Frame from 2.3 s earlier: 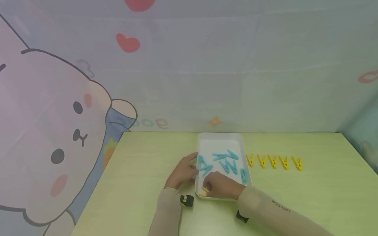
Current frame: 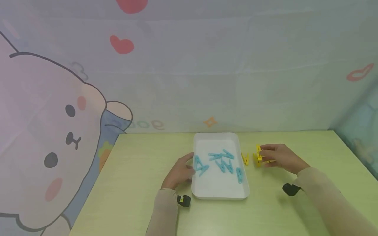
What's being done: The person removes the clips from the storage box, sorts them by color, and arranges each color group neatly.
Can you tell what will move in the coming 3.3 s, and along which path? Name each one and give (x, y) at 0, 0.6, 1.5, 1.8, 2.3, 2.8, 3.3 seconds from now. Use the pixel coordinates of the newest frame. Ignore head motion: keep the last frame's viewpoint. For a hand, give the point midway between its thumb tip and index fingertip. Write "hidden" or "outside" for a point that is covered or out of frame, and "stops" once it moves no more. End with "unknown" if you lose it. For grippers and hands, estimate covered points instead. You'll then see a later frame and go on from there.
yellow clothespin: (259, 154) (284, 153) (303, 161) (302, 162) (302, 161) (300, 161) hidden
right hand: (254, 149) (278, 149) (297, 157) (296, 158) (298, 156) (291, 149) (266, 144)

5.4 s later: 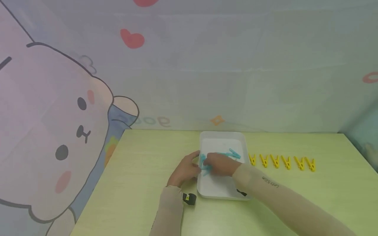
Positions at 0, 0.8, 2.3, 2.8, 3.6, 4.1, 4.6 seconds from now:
blue clothespin: (207, 168) (208, 165) (255, 162) (259, 171) (257, 180) stops
right hand: (206, 165) (208, 162) (249, 156) (253, 165) (251, 170) (252, 168) (251, 161)

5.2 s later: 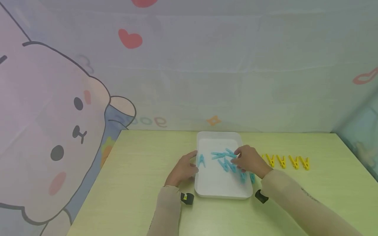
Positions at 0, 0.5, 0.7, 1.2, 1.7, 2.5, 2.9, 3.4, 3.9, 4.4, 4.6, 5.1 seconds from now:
white plastic tray: (222, 165) (222, 165) (222, 165) (222, 165) (222, 165) (222, 165) (221, 165) (220, 166) (216, 166) stops
blue clothespin: (224, 165) (224, 165) (221, 164) (220, 164) (221, 165) (240, 157) (254, 164) (264, 172) (263, 175) stops
right hand: (230, 156) (222, 160) (221, 160) (220, 159) (221, 160) (234, 152) (248, 156) (259, 165) (258, 168) (256, 169) (256, 170) (257, 166)

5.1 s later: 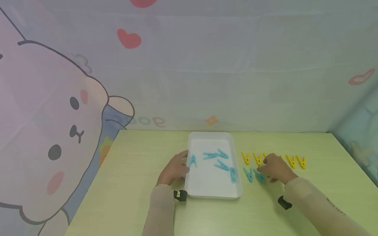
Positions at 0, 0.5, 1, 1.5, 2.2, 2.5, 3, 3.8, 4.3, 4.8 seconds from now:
blue clothespin: (222, 166) (222, 166) (222, 166) (218, 165) (221, 165) (225, 164) (231, 156) (253, 158) (266, 164) (270, 171)
right hand: (255, 165) (241, 146) (221, 156) (216, 160) (216, 158) (220, 156) (227, 151) (247, 153) (260, 158) (263, 164)

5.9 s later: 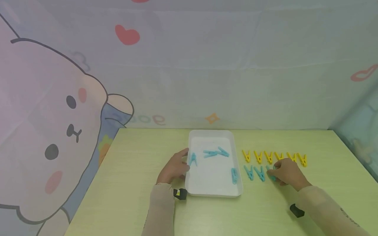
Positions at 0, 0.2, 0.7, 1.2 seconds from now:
right hand: (264, 170) (263, 167) (265, 152) (249, 145)

